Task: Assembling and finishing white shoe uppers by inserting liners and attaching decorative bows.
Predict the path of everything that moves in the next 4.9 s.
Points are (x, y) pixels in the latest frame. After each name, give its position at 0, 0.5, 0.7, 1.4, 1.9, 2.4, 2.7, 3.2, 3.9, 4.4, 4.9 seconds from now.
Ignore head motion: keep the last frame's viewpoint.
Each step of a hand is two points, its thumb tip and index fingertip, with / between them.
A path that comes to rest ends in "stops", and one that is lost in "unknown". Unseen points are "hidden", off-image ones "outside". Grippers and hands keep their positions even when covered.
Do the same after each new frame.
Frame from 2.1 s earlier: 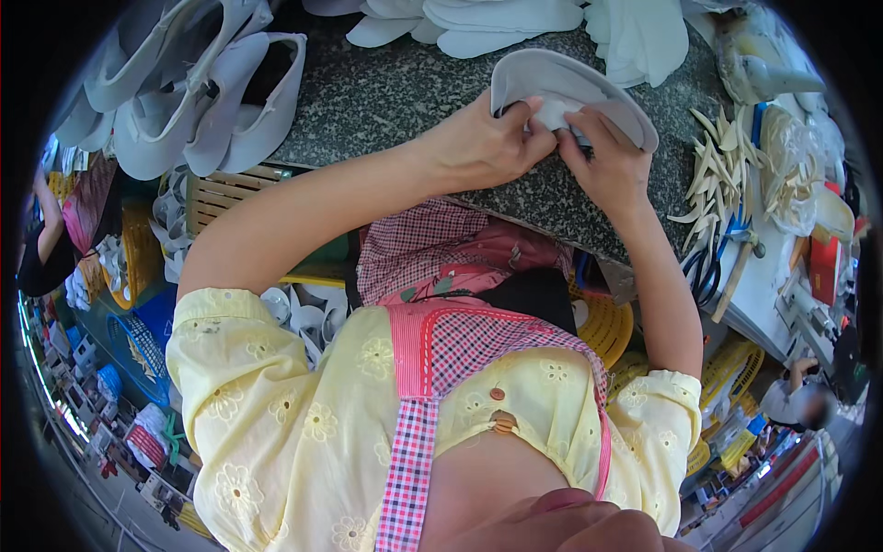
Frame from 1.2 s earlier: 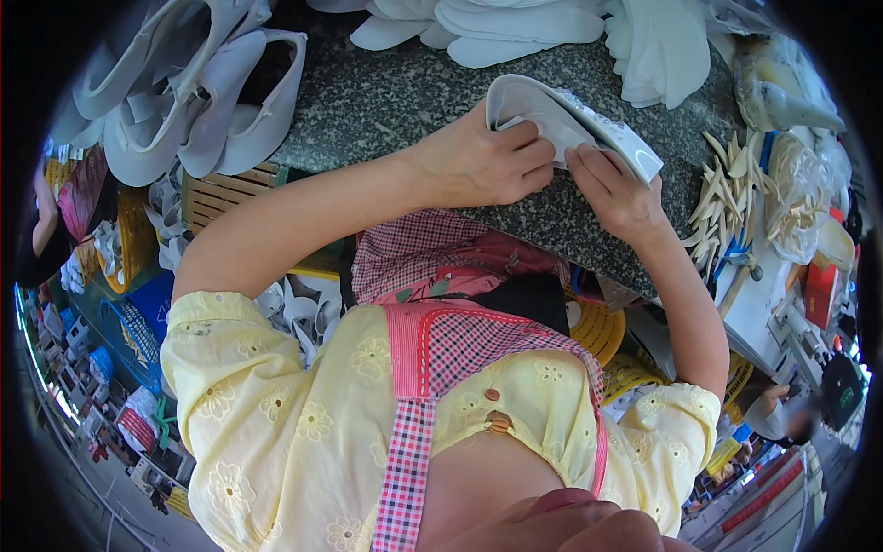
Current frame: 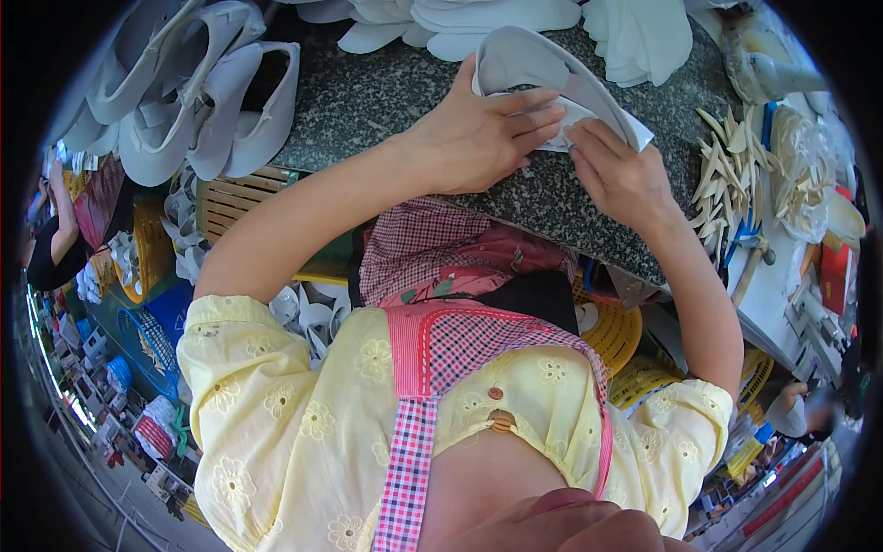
white shoe upper with sparkly bow: (559, 80) (553, 124) (553, 104) (555, 132) (542, 32) (525, 120) (500, 88) (521, 92) (528, 95) (532, 105) (529, 102)
left hand: (518, 157)/(550, 127) (503, 175)/(531, 152) (508, 174)/(536, 151) (486, 174)/(519, 151) (504, 137)/(554, 110) (463, 214)/(511, 133) (457, 183)/(498, 126) (523, 186)/(531, 152) (530, 159)/(532, 147) (539, 172)/(561, 142) (527, 166)/(545, 150)
right hand: (580, 158)/(570, 136) (589, 191)/(567, 173) (565, 175)/(549, 147) (568, 179)/(550, 148) (575, 150)/(561, 130) (555, 189)/(540, 142) (561, 166)/(562, 143) (575, 172)/(566, 149) (555, 207)/(548, 176) (559, 203)/(555, 175) (563, 199)/(559, 175)

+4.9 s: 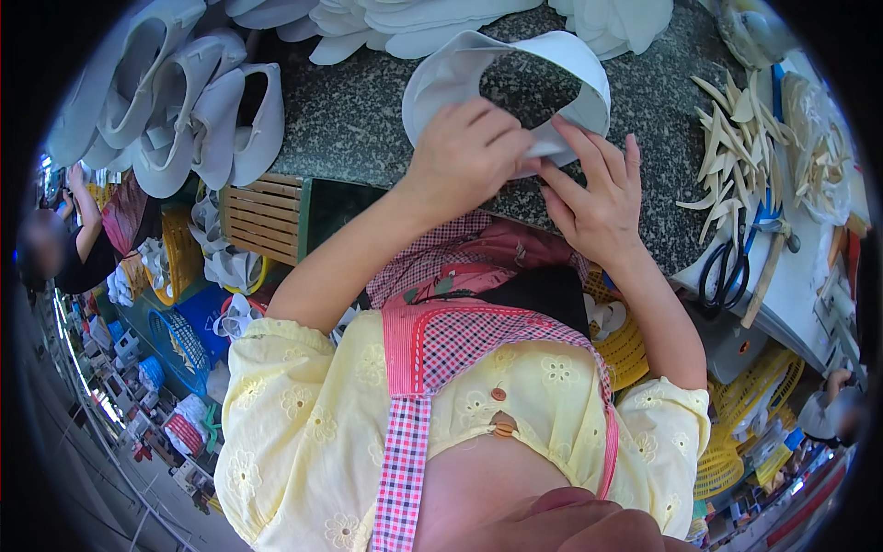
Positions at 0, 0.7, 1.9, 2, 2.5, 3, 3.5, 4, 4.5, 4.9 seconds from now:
white shoe upper with sparkly bow: (508, 91) (528, 116) (559, 113) (571, 116) (570, 111) (579, 108) (569, 107) (568, 113) (561, 123) (583, 126)
left hand: (513, 156)/(527, 138) (511, 194)/(528, 155) (461, 114)/(517, 111) (495, 152)/(537, 139) (501, 156)/(520, 130) (520, 145)/(528, 142) (503, 155)/(531, 140) (502, 172)/(525, 145) (461, 179)/(517, 151) (527, 160)/(571, 146)
right hand: (556, 189)/(547, 163) (574, 204)/(557, 155) (657, 107)/(635, 88) (639, 146)/(624, 120) (548, 182)/(556, 154) (540, 211)/(534, 172) (557, 186)/(554, 150) (556, 200)/(552, 163) (562, 227)/(553, 185) (674, 209)/(691, 173)

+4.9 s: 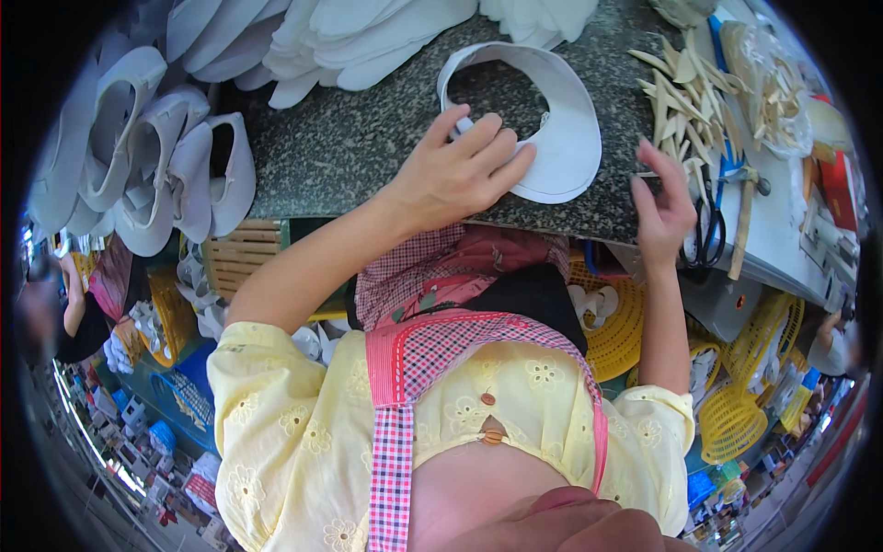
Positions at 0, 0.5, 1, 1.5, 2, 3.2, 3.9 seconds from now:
white shoe upper with sparkly bow: (531, 124) (541, 138) (575, 182) (562, 278) (535, 295) hidden hidden
left hand: (486, 167)/(523, 145) (468, 117)/(488, 101) (510, 143)/(526, 113) (557, 292)/(532, 244) (534, 293)/(523, 282) unknown
right hand: (635, 183)/(644, 144) (614, 160)/(586, 118) (649, 201)/(620, 170) (593, 292)/(573, 263) (574, 289)/(564, 294) unknown

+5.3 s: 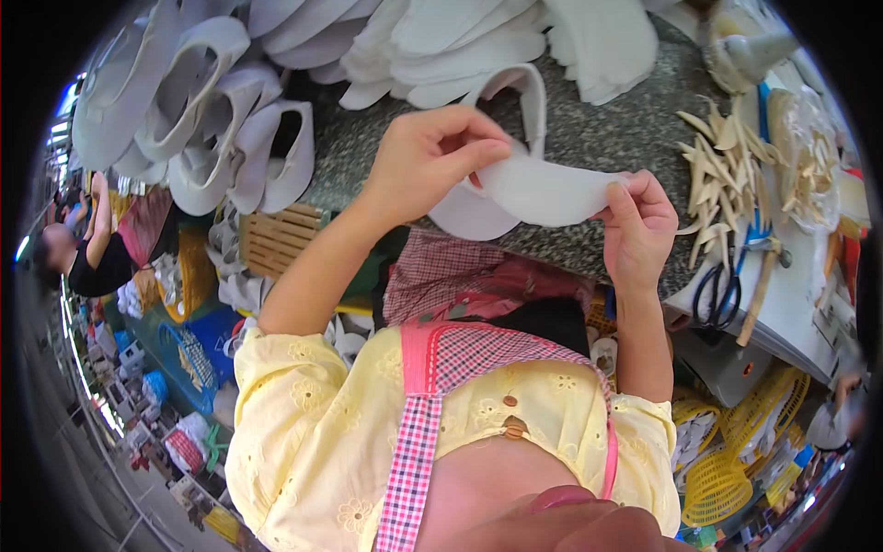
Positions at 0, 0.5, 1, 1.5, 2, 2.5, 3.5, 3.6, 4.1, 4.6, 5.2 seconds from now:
white shoe upper with sparkly bow: (494, 141) (486, 153) (487, 152) (482, 155) (480, 154) (500, 156) (559, 288) (558, 267) (560, 114) (580, 120) (580, 126)
thin white crescent toe liner: (549, 190) (475, 204) (478, 201) (470, 202) (485, 213) (489, 215) hidden hidden hidden hidden hidden
left hand: (502, 156)/(506, 135) (435, 192)/(435, 153) (442, 189)/(443, 150) (426, 172)/(424, 134) (463, 190)/(465, 201) (499, 188)/(485, 155) (483, 284)/(577, 267) (499, 288)/(566, 276) (509, 68)/(521, 18) (531, 139)/(565, 86) (540, 133)/(536, 109)
right hand: (618, 180)/(619, 188) (528, 215)/(537, 219) (530, 212)/(543, 215) (519, 208)/(538, 209) (527, 227)/(545, 216) (559, 209)/(581, 176) (603, 283)/(596, 263) (595, 269)/(589, 250) (572, 226)/(574, 214) (624, 149)/(591, 103) (583, 130)/(587, 99)

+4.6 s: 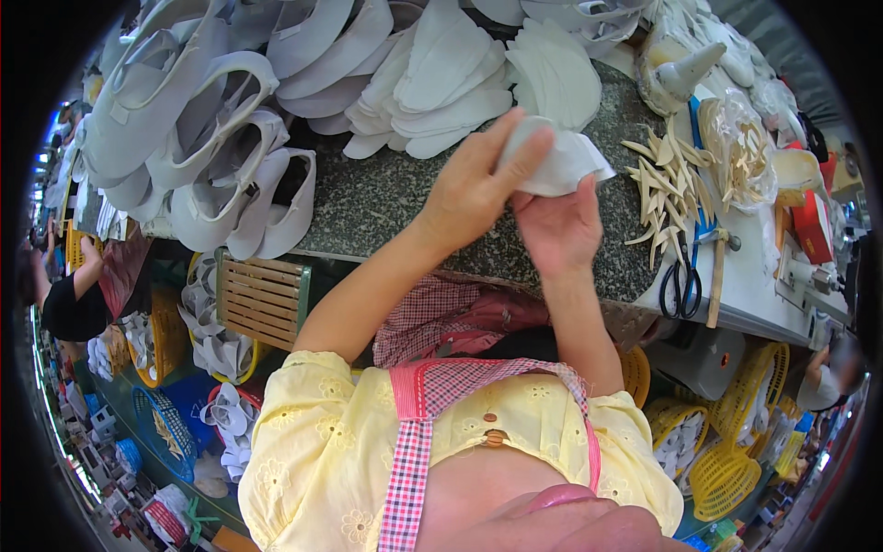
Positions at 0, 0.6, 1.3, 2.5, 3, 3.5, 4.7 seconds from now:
white shoe upper with sparkly bow: (555, 157) (557, 163) (537, 168) (576, 222) (572, 228) (539, 204) (523, 207)
left hand: (513, 179)/(543, 131) (523, 172)/(520, 151) (468, 104)/(484, 111) (509, 242)/(509, 217) (591, 182)/(593, 172) (412, 113)/(418, 94) unknown
right hand: (589, 178)/(559, 144) (556, 166)/(556, 141) (556, 190)/(554, 167) (527, 281)/(528, 251) (542, 265)/(537, 242) (555, 245)/(569, 206) (400, 167)/(418, 113)

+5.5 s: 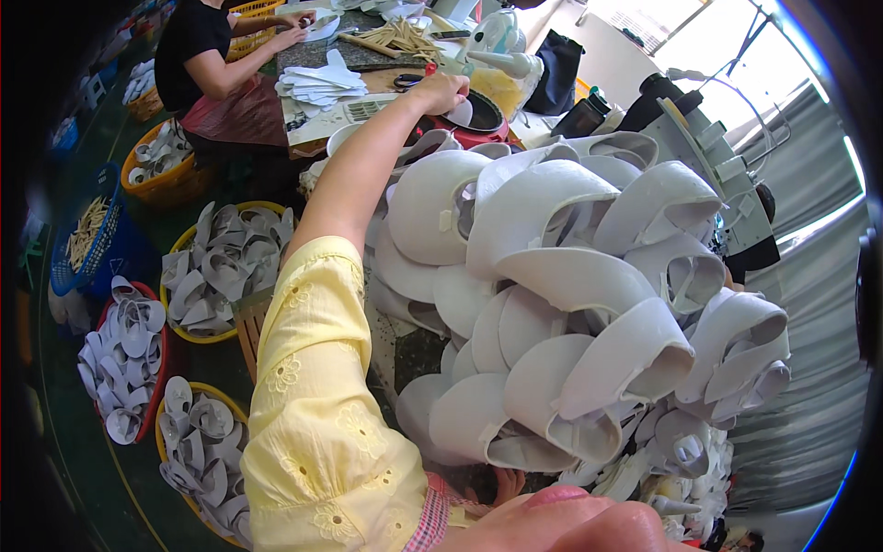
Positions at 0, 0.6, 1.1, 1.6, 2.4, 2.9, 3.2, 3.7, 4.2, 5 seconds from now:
white shoe upper with sparkly bow: (569, 550) (569, 550) (569, 550) (569, 550) (555, 528) (526, 499) (526, 501) (518, 524) (550, 519) (520, 517)
white curved heel stiffener insert: (461, 110) (426, 103) (398, 99) (478, 358) outside outside outside hidden hidden hidden
left hand: (463, 99)/(459, 96) (457, 121)/(453, 118) (359, 100)/(359, 98) (416, 377)/(428, 346) (551, 530)/(575, 500) (517, 521)/(521, 514) (503, 525)/(508, 521) (502, 530)/(521, 523) (503, 534)/(518, 519) (497, 526)/(515, 511)

